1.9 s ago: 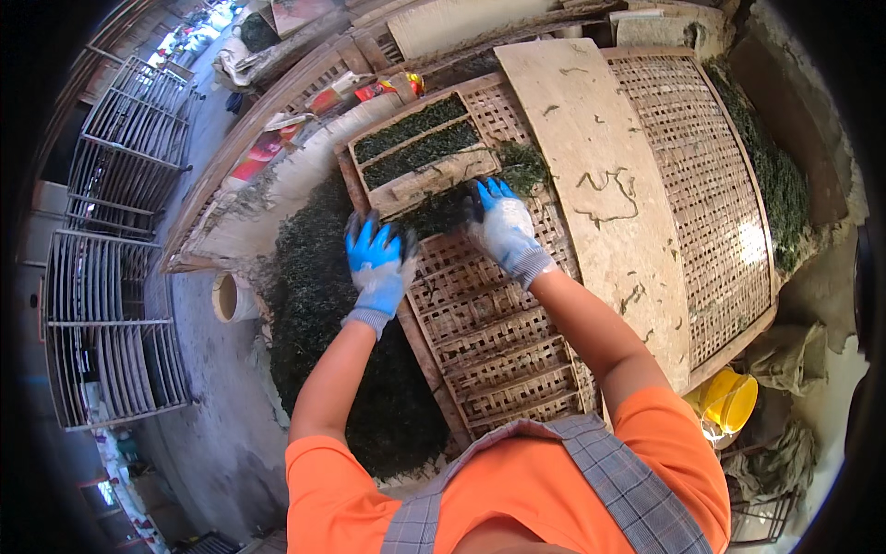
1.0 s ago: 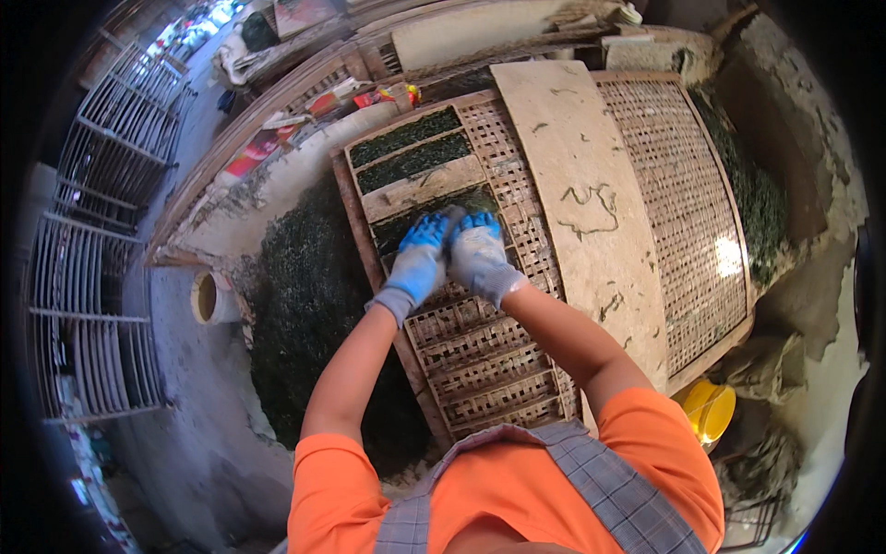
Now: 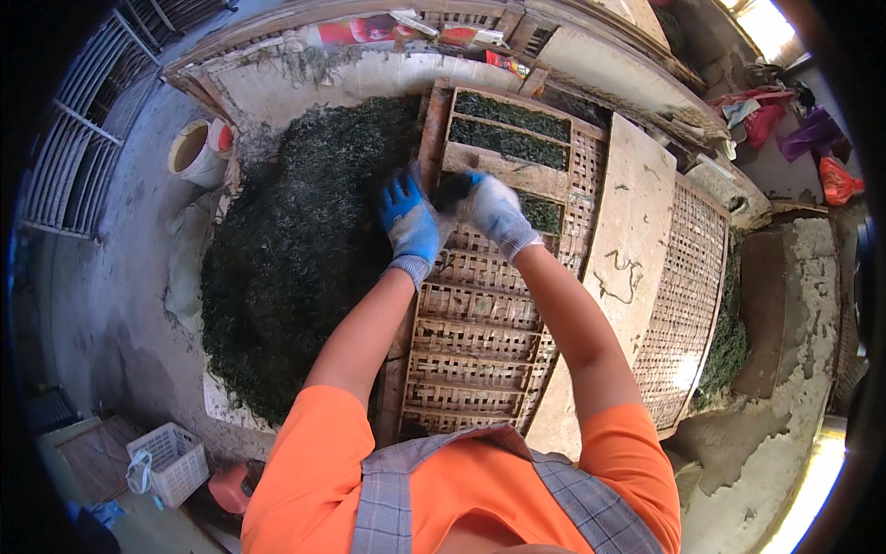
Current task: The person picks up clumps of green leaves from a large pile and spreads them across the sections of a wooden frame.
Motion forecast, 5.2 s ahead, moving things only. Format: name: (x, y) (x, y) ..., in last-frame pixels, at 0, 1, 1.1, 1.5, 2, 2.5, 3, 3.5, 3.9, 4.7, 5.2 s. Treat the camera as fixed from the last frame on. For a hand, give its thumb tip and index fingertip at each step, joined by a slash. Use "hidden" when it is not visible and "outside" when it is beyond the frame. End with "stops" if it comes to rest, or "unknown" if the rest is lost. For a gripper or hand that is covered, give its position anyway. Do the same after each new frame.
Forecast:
wooden press block: (507, 170) (507, 170) (507, 170) (498, 164) (491, 198) (472, 188) (505, 201) stops
clump of green leaves: (523, 209) (453, 192) (481, 200) (501, 186) stops
clump of green leaves: hidden hidden hidden hidden hidden hidden hidden (220, 269) (41, 292) (121, 291) (83, 380)
left hand: (450, 204)/(414, 164) (371, 197)/(364, 187) (416, 185)/(392, 171) (450, 186)/(416, 159) (448, 191)/(434, 175) (440, 382)/(422, 345) (313, 444)/(303, 429) (256, 434)/(257, 427) (78, 321)/(116, 277) (33, 263)/(54, 249) (39, 363)/(54, 304)
right hand: (453, 202)/(449, 191) (472, 190)/(476, 187) (510, 188)/(511, 177) (541, 148)/(546, 140) (508, 211)/(508, 193) (497, 194)/(499, 178) (288, 351)/(269, 297) (223, 277)/(215, 239) unknown

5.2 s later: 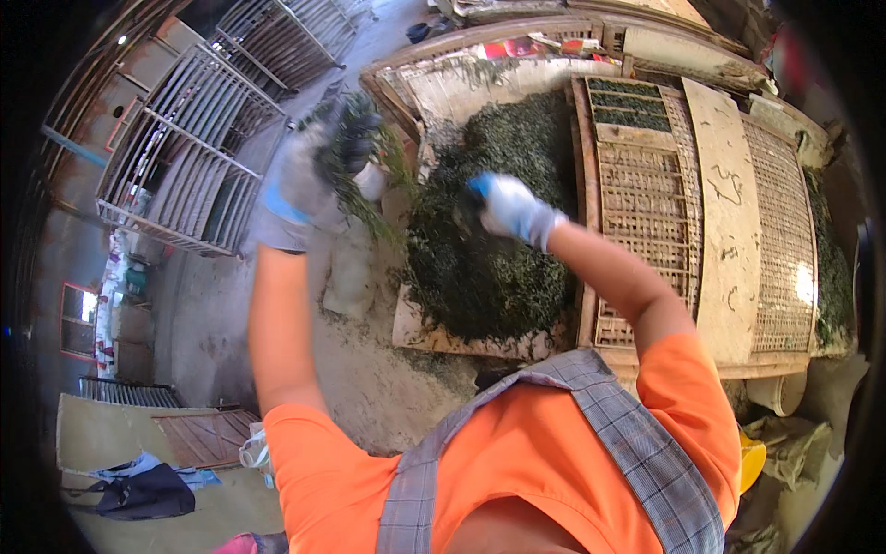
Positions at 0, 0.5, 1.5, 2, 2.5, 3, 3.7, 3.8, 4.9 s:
clump of green leaves: (357, 163) (439, 201) (359, 126) (346, 144) (311, 219) (423, 207) (426, 232) (408, 242) (619, 151)
left hand: (329, 119)/(361, 103) (423, 187)/(442, 180) (299, 61)/(339, 56) (301, 109)/(330, 88) (236, 170)/(259, 148) (390, 170)/(402, 163) (381, 201)/(404, 194) (370, 197)/(394, 190) (581, 149)/(581, 152)
right hand: (481, 209)/(474, 197) (474, 256)/(446, 221) (426, 202)/(411, 193) (434, 205)/(427, 181) (463, 230)/(463, 230) (429, 256)/(414, 227) (481, 238)/(472, 233) (495, 246)/(487, 240) (651, 138)/(642, 139)

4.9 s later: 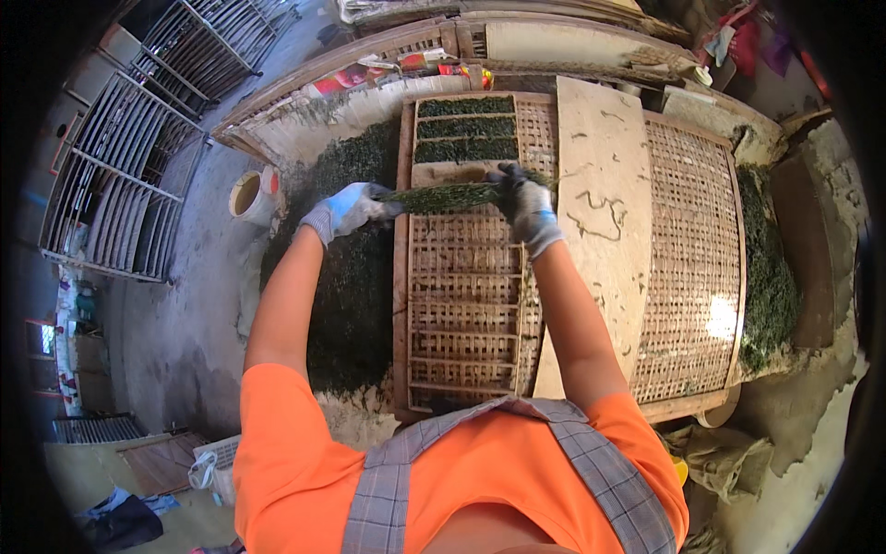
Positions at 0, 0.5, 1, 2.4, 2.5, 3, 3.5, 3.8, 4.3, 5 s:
clump of green leaves: (446, 198) (484, 209) (470, 206) (476, 216) (483, 220) (472, 217) (457, 212) (461, 215) (462, 211) (478, 202)
small tuft of green leaves: hidden hidden hidden hidden hidden (341, 161) (328, 105) (349, 189) (322, 159) hidden
left hand: (385, 212)/(392, 211) (427, 207)/(409, 180) (431, 203)/(409, 177) (378, 160)/(381, 159) (370, 175)/(369, 174) (355, 171)/(358, 165) (301, 112)/(312, 105) (378, 197)/(358, 188) (334, 162)/(332, 152) (447, 204)/(463, 190)
right hand: (500, 171)/(492, 171) (546, 198)/(551, 198) (521, 188)/(525, 182) (512, 220)/(510, 213) (514, 227)/(517, 216) (506, 227)/(515, 210) (499, 218)/(500, 205) (493, 222)/(503, 215) (497, 218)/(502, 208) (510, 215)/(503, 185)

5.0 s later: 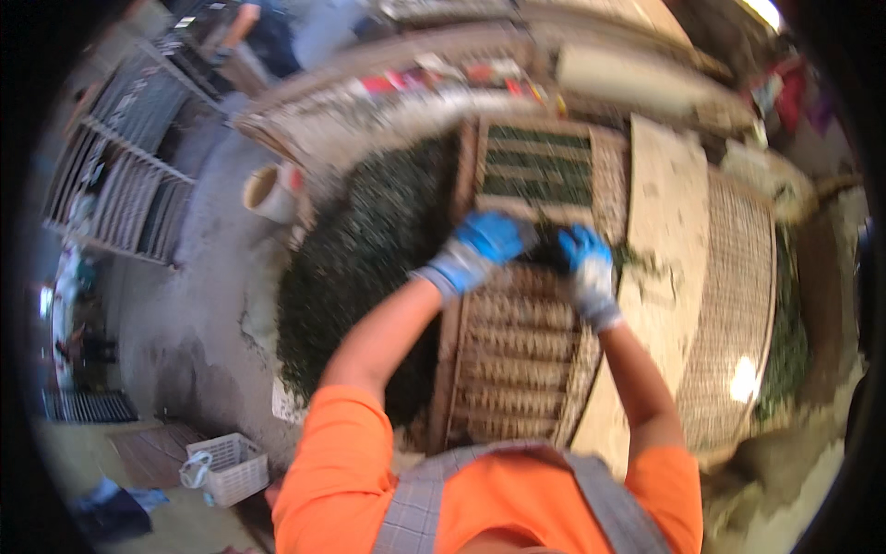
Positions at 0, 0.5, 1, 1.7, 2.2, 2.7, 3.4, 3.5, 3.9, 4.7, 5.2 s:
clump of green leaves: (540, 247) (534, 251) (545, 248) (542, 250) (532, 246) (519, 248) (520, 247) (517, 248) (507, 246) (539, 252) (509, 248)
left hand: (507, 245)/(525, 231) (478, 270)/(484, 236) (496, 282)/(504, 250) (443, 261)/(443, 231) (521, 219)/(531, 192) (447, 242)/(441, 218) (488, 253)/(487, 228) (477, 249)/(471, 227) (450, 237)/(440, 217) (527, 261)/(534, 242) (583, 282)/(598, 255)
right hand: (570, 263)/(568, 230) (572, 288)/(574, 258) (522, 284)/(520, 251) (486, 278)/(473, 257) (544, 268)/(539, 256) (550, 248)/(551, 224) (540, 263)/(541, 239) (531, 264)/(534, 239) (514, 248)/(507, 237) (555, 274)/(562, 242) (520, 262)/(526, 252)

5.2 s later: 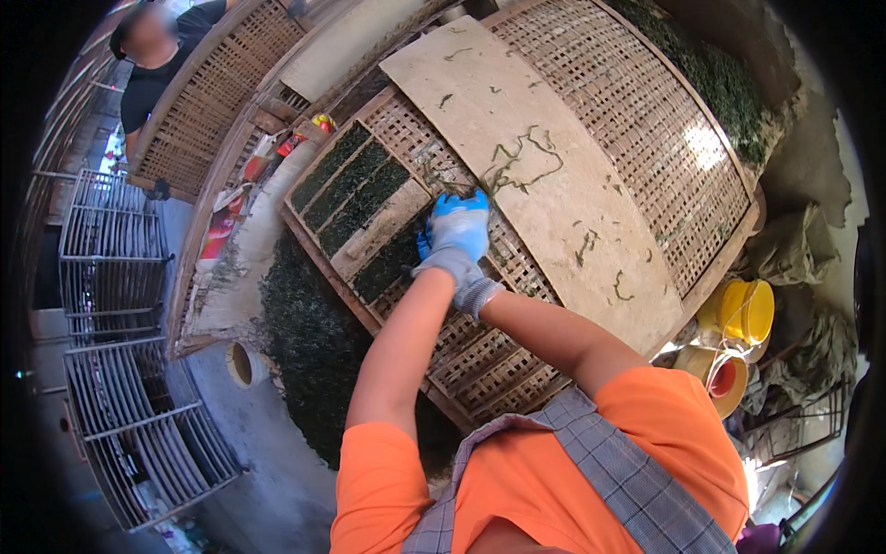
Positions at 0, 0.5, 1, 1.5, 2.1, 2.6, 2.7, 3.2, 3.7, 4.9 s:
wooden press block: (381, 230) (381, 230) (381, 230) (381, 230) (381, 230) (381, 230) (381, 230) (381, 230) (381, 230) (409, 251)
clump of green leaves: (397, 260) (414, 236) (411, 241) (420, 234) (414, 241) (400, 254) (393, 259) (389, 267) (400, 254) (385, 222)
left hand: (477, 226)/(470, 192) (373, 263)/(368, 234) (376, 259)/(358, 241) (406, 269)/(400, 246) (368, 254)/(341, 251) (381, 274)/(347, 274) (382, 281)/(348, 273) (376, 298)/(358, 286) (389, 299)/(374, 271) (364, 288)/(345, 286)
right hand: (416, 261)/(418, 246) (429, 262)/(428, 240) (454, 202)/(439, 184) (429, 191)/(426, 188) (453, 251)/(477, 243) (411, 251)/(407, 234) (424, 251)/(398, 226) (387, 258)/(385, 254) (419, 262)/(423, 257) (420, 241)/(406, 231)

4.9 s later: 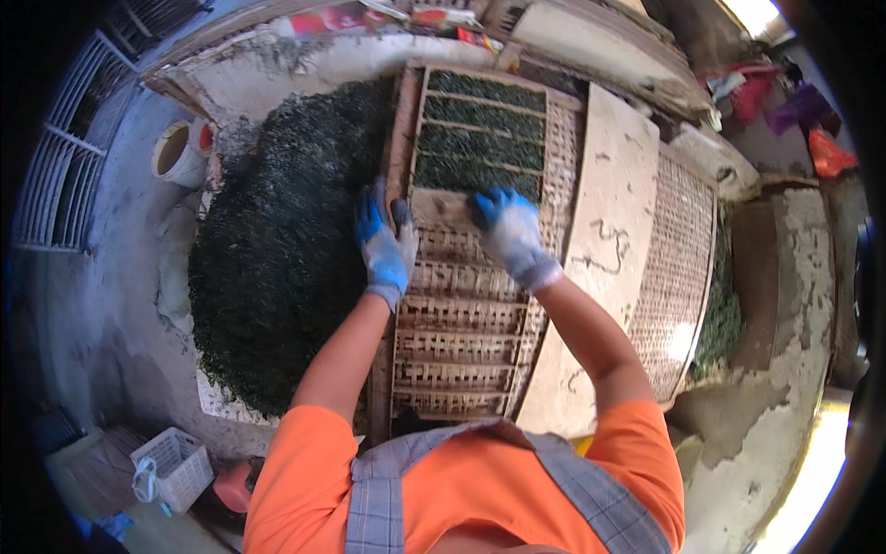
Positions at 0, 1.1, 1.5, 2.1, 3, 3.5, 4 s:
wooden press block: (464, 209) (483, 206) stops
loose green strands: (601, 247) (591, 269) (395, 273) hidden hidden hidden hidden
clump of green leaves: hidden hidden hidden (273, 255) (200, 363) (209, 350) (253, 324)
left hand: (403, 201)/(382, 181) (409, 375)/(378, 344) (357, 384)/(354, 371) (254, 438)/(250, 424) (138, 320)/(163, 305) (168, 344)/(182, 313) (242, 331)/(255, 336)
right hand: (482, 212)/(476, 193) (585, 270)/(592, 269) (380, 277)/(384, 268) (276, 274)/(268, 261) (332, 297)/(326, 248) (242, 335)/(226, 304) (284, 325)/(263, 293)

